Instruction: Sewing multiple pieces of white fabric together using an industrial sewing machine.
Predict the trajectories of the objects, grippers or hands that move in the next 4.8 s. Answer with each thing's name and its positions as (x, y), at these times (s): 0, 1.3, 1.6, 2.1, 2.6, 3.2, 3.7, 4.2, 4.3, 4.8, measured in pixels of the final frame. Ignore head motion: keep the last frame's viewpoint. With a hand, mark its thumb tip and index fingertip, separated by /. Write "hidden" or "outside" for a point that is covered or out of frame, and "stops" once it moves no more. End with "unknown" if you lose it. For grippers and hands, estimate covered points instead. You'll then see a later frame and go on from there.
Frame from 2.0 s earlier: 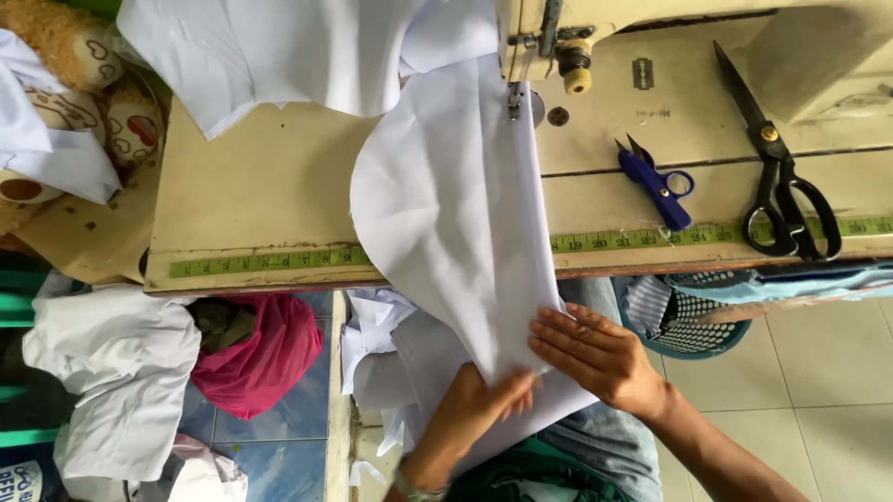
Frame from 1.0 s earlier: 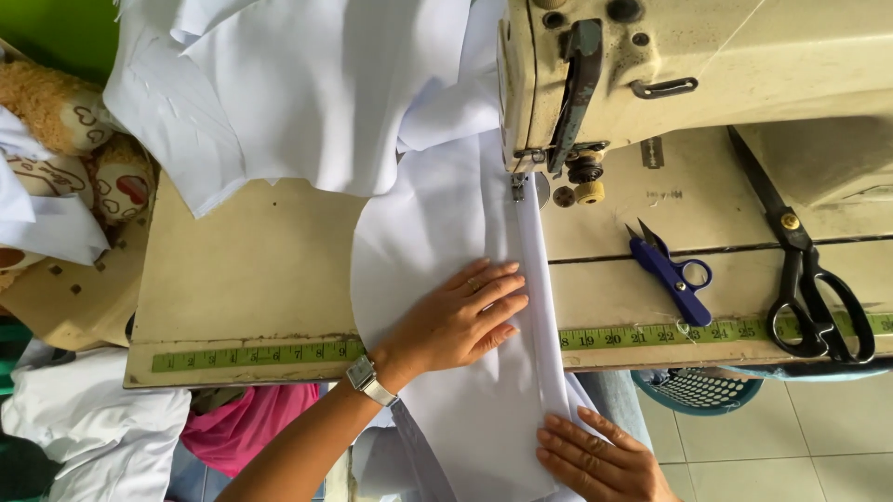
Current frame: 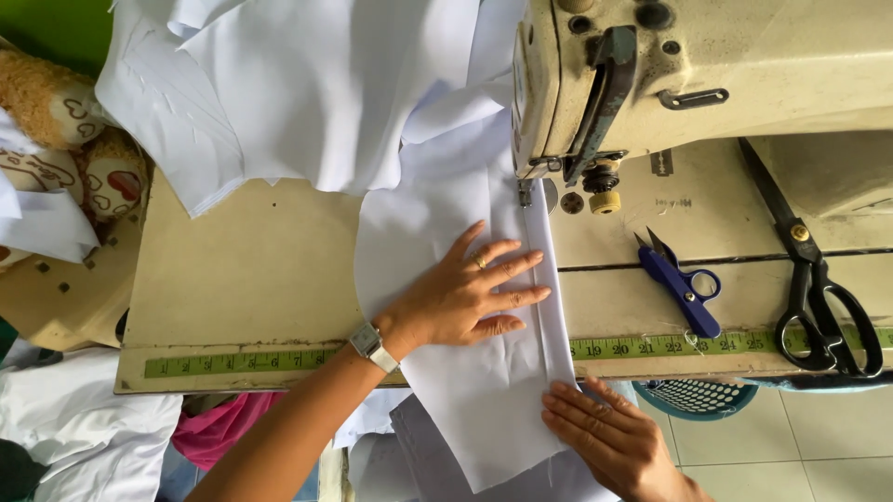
white fabric sleeve piece: (460, 286) (481, 218) (481, 206) (489, 186) (485, 162) (478, 151) (469, 137) (468, 158) stops
white fabric sleeve piece: (356, 86) (356, 86) (356, 86) (356, 86) (356, 86) (356, 86) (356, 86) (356, 86) (376, 60) (346, 103)
blue thread snips: (681, 287) (681, 287) (681, 287) (681, 287) (681, 287) (681, 287) (681, 287) (667, 260) (664, 255) (677, 285)
left hand: (524, 323)/(547, 293) (516, 280)/(543, 250) (519, 269)/(541, 237) (510, 246)/(538, 217) (521, 256)/(530, 238) (511, 243)/(523, 236) (507, 222)/(519, 215) (398, 95)/(403, 60) (365, 56)/(317, 2) (199, 185)/(190, 154)
right hand: (567, 432)/(546, 412) (548, 380)/(533, 300) (544, 348)/(532, 274) (538, 313)/(530, 242) (563, 270)/(550, 221) (555, 258)/(542, 222) (551, 228)/(541, 199) (626, 284)/(627, 233) (642, 292)/(652, 242) (661, 302)/(692, 275)

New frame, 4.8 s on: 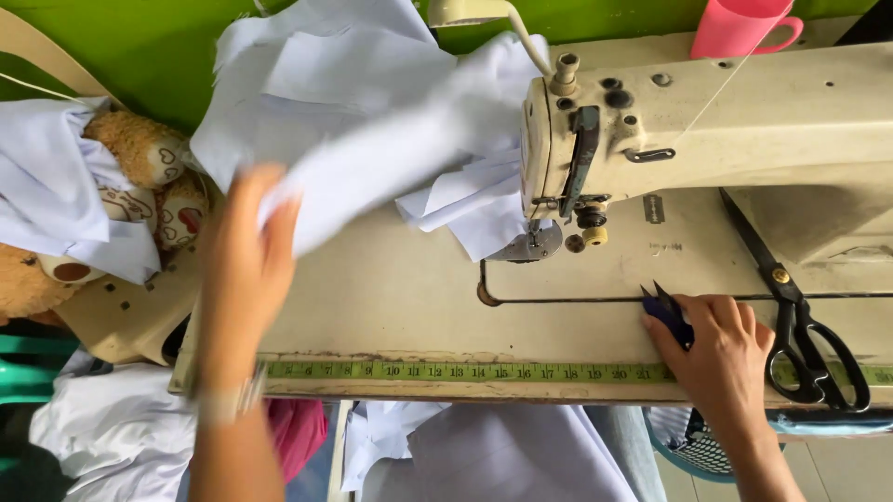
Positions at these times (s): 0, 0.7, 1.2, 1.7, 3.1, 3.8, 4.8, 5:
white fabric sleeve piece: (391, 151) (383, 452) outside (353, 233) (406, 309) (423, 308) (483, 388) (482, 373)
blue thread snips: (670, 317) (442, 266) (659, 295) stops
left hand: (286, 201)/(282, 180) outside/(310, 496) outside/(313, 483) (284, 128)/(299, 126) (322, 391)/(327, 383) (329, 382)/(336, 341) (544, 353)/(545, 316) (540, 348)/(541, 308)
right hand: (649, 325)/(676, 303) (446, 265)/(431, 257) outside/(499, 383) (389, 341)/(419, 275) (551, 372)/(545, 362) (549, 349)/(570, 354) (560, 325)/(549, 304) (555, 318)/(546, 299)

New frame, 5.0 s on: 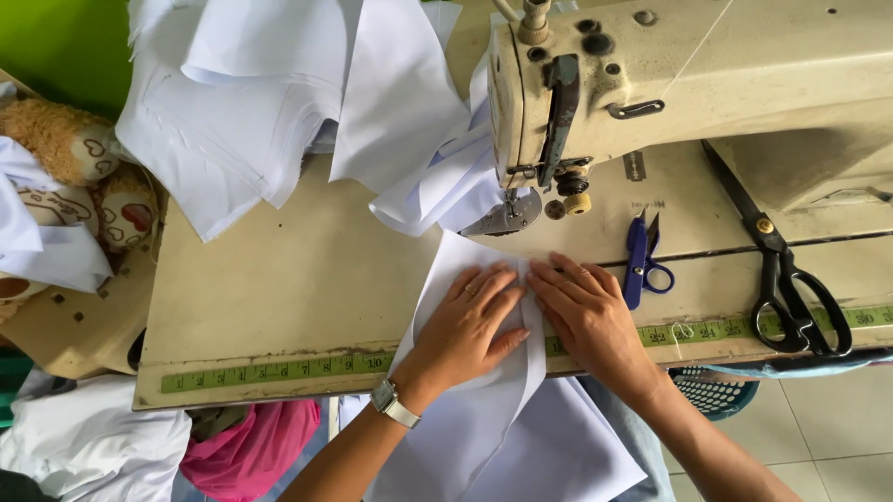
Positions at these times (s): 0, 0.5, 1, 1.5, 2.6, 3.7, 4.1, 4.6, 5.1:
white fabric sleeve piece: (467, 370) (470, 361) (470, 358) (482, 344) (494, 327) (489, 382) (481, 372) (467, 351) (465, 349)
left hand: (527, 333)/(525, 291) (527, 326)/(522, 290) (528, 317)/(523, 274) (531, 293)/(525, 255) (520, 270)/(519, 238) (458, 379)/(458, 353) (452, 362)/(453, 346) (518, 369)/(545, 337) (511, 344)/(533, 311)
right hand: (541, 300)/(530, 280) (562, 278)/(547, 254) (532, 296)/(520, 266) (533, 269)/(518, 241) (544, 257)/(530, 217) outside (567, 480)/(558, 499) unknown

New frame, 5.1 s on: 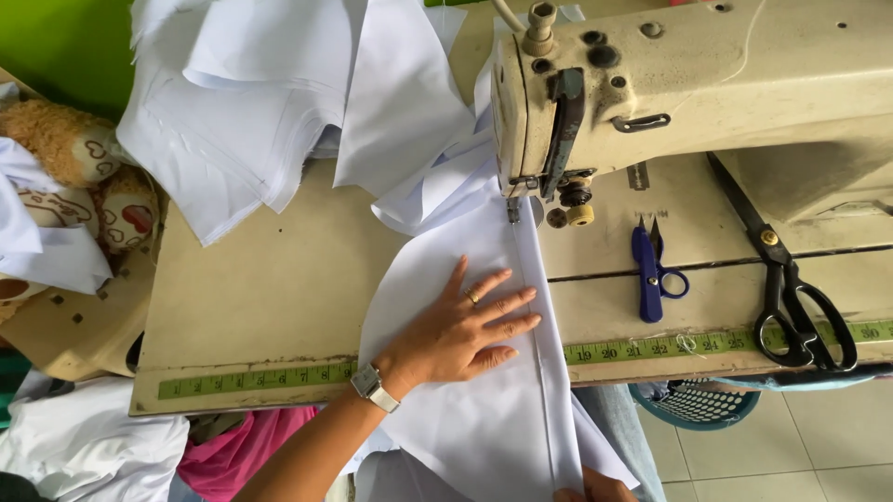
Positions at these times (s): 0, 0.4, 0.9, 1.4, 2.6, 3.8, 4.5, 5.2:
white fabric sleeve piece: (467, 356) (465, 335) (481, 339) (499, 357) (484, 382) (458, 312) (451, 267) (454, 230)
left hand: (515, 352)/(538, 319) (505, 302)/(529, 276) (427, 437)/(392, 423) (560, 492)/(544, 448) outside/(555, 479) (515, 342)/(545, 304) (511, 351)/(537, 314) (502, 277)/(528, 248)
right hand: (559, 489)/(548, 481) (553, 447)/(548, 452) (559, 449)/(564, 456) (590, 474)/(584, 486) (579, 493)/(559, 482) (558, 422)/(537, 404) (545, 437)/(526, 353) (533, 364)/(519, 294)

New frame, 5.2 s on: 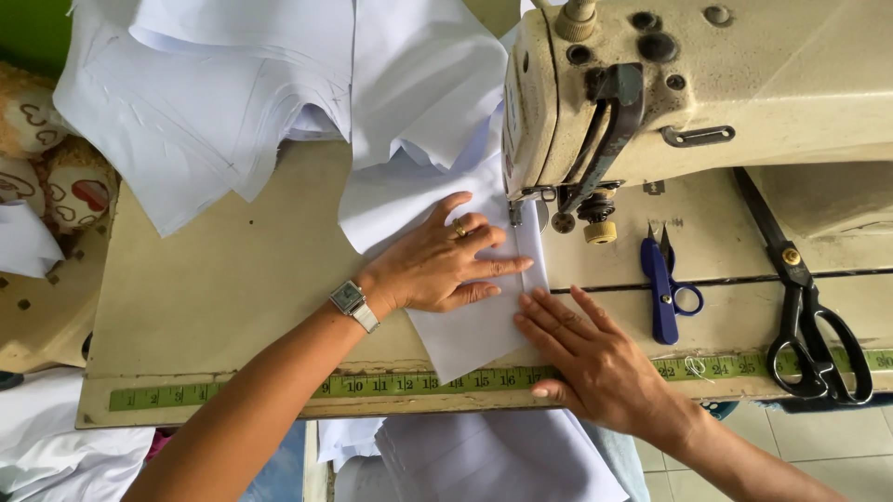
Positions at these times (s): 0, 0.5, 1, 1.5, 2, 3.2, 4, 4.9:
white fabric sleeve piece: (449, 244) (455, 219) (457, 215) (449, 185) (457, 183) (443, 190) stops
white fabric sleeve piece: (423, 84) (423, 84) (423, 84) (423, 84) (433, 45) outside (462, 357) (426, 326)
blue thread snips: (660, 286) (660, 286) (660, 286) (660, 286) (660, 286) (660, 286) (660, 286) (647, 396)
left hand: (499, 293)/(529, 261) (507, 304)/(526, 274) (500, 303)/(519, 282) (495, 257)/(513, 242) (383, 68)/(343, 32) outside/(71, 496) (557, 442)/(559, 428) (466, 372)/(465, 328)
right hand: (531, 395)/(518, 314) (524, 379)/(509, 305) (549, 332)/(536, 276) (541, 269)/(532, 228) (544, 267)/(536, 212) unknown

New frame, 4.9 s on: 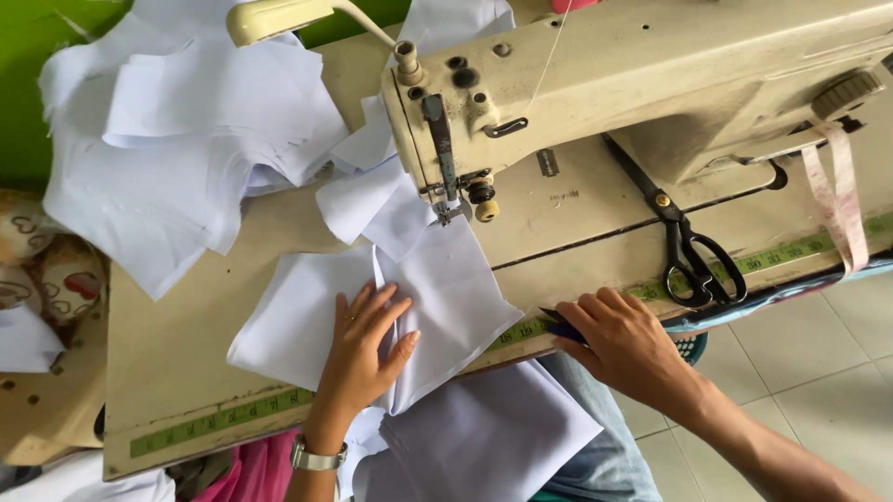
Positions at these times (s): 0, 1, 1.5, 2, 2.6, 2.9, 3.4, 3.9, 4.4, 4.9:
white fabric sleeve piece: (384, 314) (348, 308) (341, 312) (328, 309) (333, 299) (336, 317) (359, 347) (403, 374) (415, 372) (407, 361)
blue thread snips: (569, 328) (617, 255) stops
left hand: (415, 336)/(409, 304) (376, 331)/(375, 304) (449, 364)/(435, 350) (418, 357)/(408, 351) (396, 348)/(398, 351) (400, 352)/(399, 355) (444, 351)/(462, 320) (458, 315)/(452, 278) (482, 339)/(472, 294) (474, 317)/(462, 264)
right hand: (553, 343)/(563, 316) (507, 298)/(517, 296) (763, 315)/(776, 319) (448, 361)/(436, 330) (463, 299)/(470, 295) (459, 289)/(478, 292) (470, 280)/(488, 278) (518, 483)/(526, 481) (488, 308)/(468, 280) (476, 286)/(463, 253)

